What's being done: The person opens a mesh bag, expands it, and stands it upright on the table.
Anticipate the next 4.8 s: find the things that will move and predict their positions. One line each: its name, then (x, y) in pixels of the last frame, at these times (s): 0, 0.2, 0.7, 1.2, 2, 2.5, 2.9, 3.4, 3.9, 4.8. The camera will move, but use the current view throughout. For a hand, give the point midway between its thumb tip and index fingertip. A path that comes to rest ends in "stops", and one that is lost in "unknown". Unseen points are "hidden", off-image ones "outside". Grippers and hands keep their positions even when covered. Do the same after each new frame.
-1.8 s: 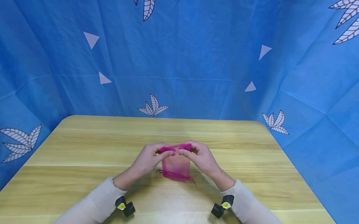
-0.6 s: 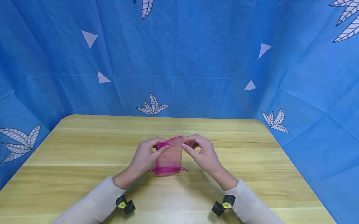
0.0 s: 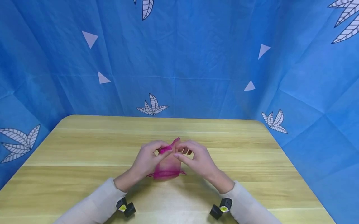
pink mesh drawstring bag: (168, 162) (169, 163) (170, 163) (172, 163) (174, 159) (175, 161) (178, 164) (177, 165) (172, 165) (176, 160)
right hand: (176, 152) (176, 153) (177, 154) (180, 150) (183, 148) (181, 150) (179, 153) (177, 154) (177, 155) (182, 150)

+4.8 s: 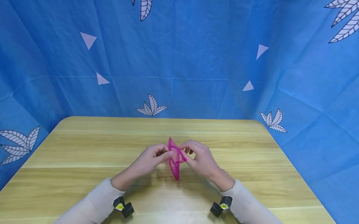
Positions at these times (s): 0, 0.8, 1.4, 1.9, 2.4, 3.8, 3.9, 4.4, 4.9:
right hand: (181, 151) (184, 149) (181, 152) (181, 152) (180, 149) (177, 155) (177, 156) (176, 158) (178, 156)

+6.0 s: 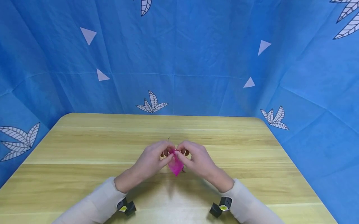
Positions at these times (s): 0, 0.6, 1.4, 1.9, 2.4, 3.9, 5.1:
pink mesh drawstring bag: (176, 162) (173, 161) (174, 161) (173, 159) (175, 160) (174, 149) (175, 143)
left hand: (176, 152) (176, 151) (176, 153) (174, 154) (176, 156) (176, 152) (170, 147)
right hand: (177, 152) (181, 154) (180, 153) (183, 155) (184, 155) (179, 150) (182, 150)

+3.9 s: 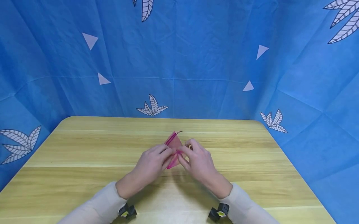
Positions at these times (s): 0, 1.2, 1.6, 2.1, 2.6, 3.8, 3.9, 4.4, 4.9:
pink mesh drawstring bag: (174, 151) (175, 145) (176, 151) (178, 157) (178, 157) (176, 161) (176, 161) (176, 153) (178, 155)
left hand: (176, 154) (170, 149) (174, 150) (177, 152) (176, 149) (169, 152) (170, 152) (170, 151) (174, 152)

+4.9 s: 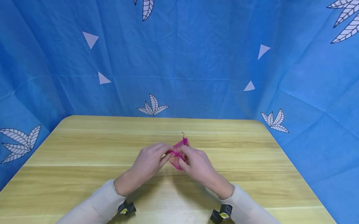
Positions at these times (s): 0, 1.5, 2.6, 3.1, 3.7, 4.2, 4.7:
pink mesh drawstring bag: (178, 155) (176, 152) (176, 155) (177, 151) (174, 155) (175, 151) (176, 146)
right hand: (179, 156) (184, 157) (185, 156) stops

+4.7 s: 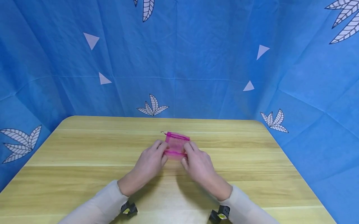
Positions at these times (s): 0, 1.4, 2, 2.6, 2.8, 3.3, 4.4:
pink mesh drawstring bag: (176, 146) (176, 155) (176, 153) (175, 156) (177, 161) stops
left hand: (169, 150) (173, 155) (174, 154) (174, 159) (174, 159) (173, 156) (174, 153)
right hand: (186, 155) (179, 156) (182, 151) (177, 153) (180, 154) stops

